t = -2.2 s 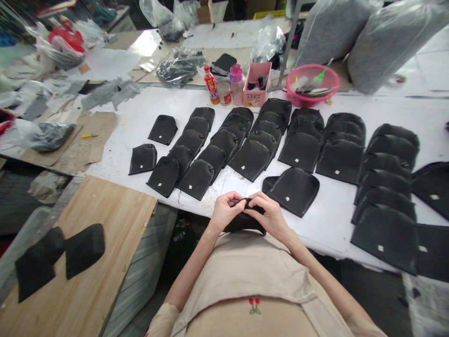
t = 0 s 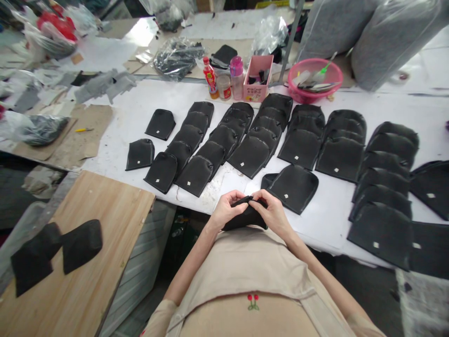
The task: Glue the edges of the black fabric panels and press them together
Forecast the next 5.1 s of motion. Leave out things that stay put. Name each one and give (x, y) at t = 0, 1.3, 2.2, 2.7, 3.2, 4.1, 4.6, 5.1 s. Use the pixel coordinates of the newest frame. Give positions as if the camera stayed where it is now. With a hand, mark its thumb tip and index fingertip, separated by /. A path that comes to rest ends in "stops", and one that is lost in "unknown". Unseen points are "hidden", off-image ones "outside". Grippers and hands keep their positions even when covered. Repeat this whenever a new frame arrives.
black fabric panel: (246, 216) (245, 216) (248, 217) (246, 218) (243, 213) (242, 208) (250, 209) (244, 206)
left hand: (250, 205)/(246, 202) (248, 207)/(243, 205) (251, 212)/(243, 212) (247, 204)/(245, 211) (242, 201)/(238, 208) (222, 191)/(219, 201) (231, 199)/(226, 205) (222, 194)/(220, 203)
right hand: (250, 201)/(254, 204) (248, 202)/(254, 205) (254, 203)/(261, 207) (252, 205)/(260, 208) (247, 204)/(254, 208) (259, 195)/(263, 204) (262, 191)/(267, 199) (257, 208)/(267, 196)

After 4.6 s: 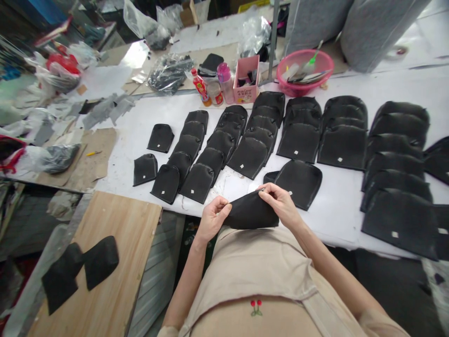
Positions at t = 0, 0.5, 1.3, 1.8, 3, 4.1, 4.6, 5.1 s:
left hand: (230, 204)/(227, 210) (221, 200)/(221, 208) (220, 203)/(220, 209) (221, 205)/(220, 212) (229, 210)/(232, 211) (248, 208)/(248, 217) stops
right hand: (259, 192)/(266, 200) (257, 209)/(267, 197) (260, 204)/(259, 203) (258, 203)/(264, 207) (255, 204)/(260, 207) (250, 213)/(256, 212) (250, 213)/(257, 209) (252, 217)/(258, 212)

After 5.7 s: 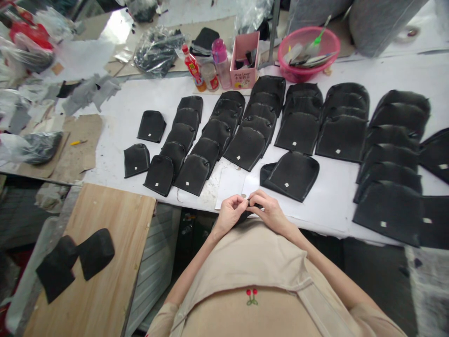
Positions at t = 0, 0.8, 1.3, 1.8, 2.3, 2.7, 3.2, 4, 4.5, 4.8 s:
right hand: (247, 207)/(251, 211) (249, 202)/(251, 200) (252, 205)/(249, 200) (252, 204)/(252, 202) (251, 209)/(249, 204) (252, 215)/(248, 208) (255, 208)/(254, 210) (255, 202)/(256, 206) (251, 208)/(252, 206) (251, 208)/(254, 207)

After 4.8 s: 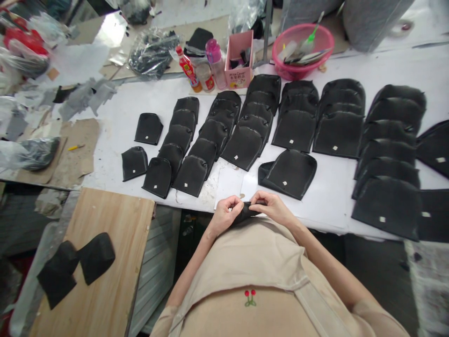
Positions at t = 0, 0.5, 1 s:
left hand: (243, 203)/(239, 211) (240, 203)/(236, 211) (235, 196)/(230, 206)
right hand: (248, 207)/(252, 207) (248, 202)/(253, 206) (256, 192)/(257, 194)

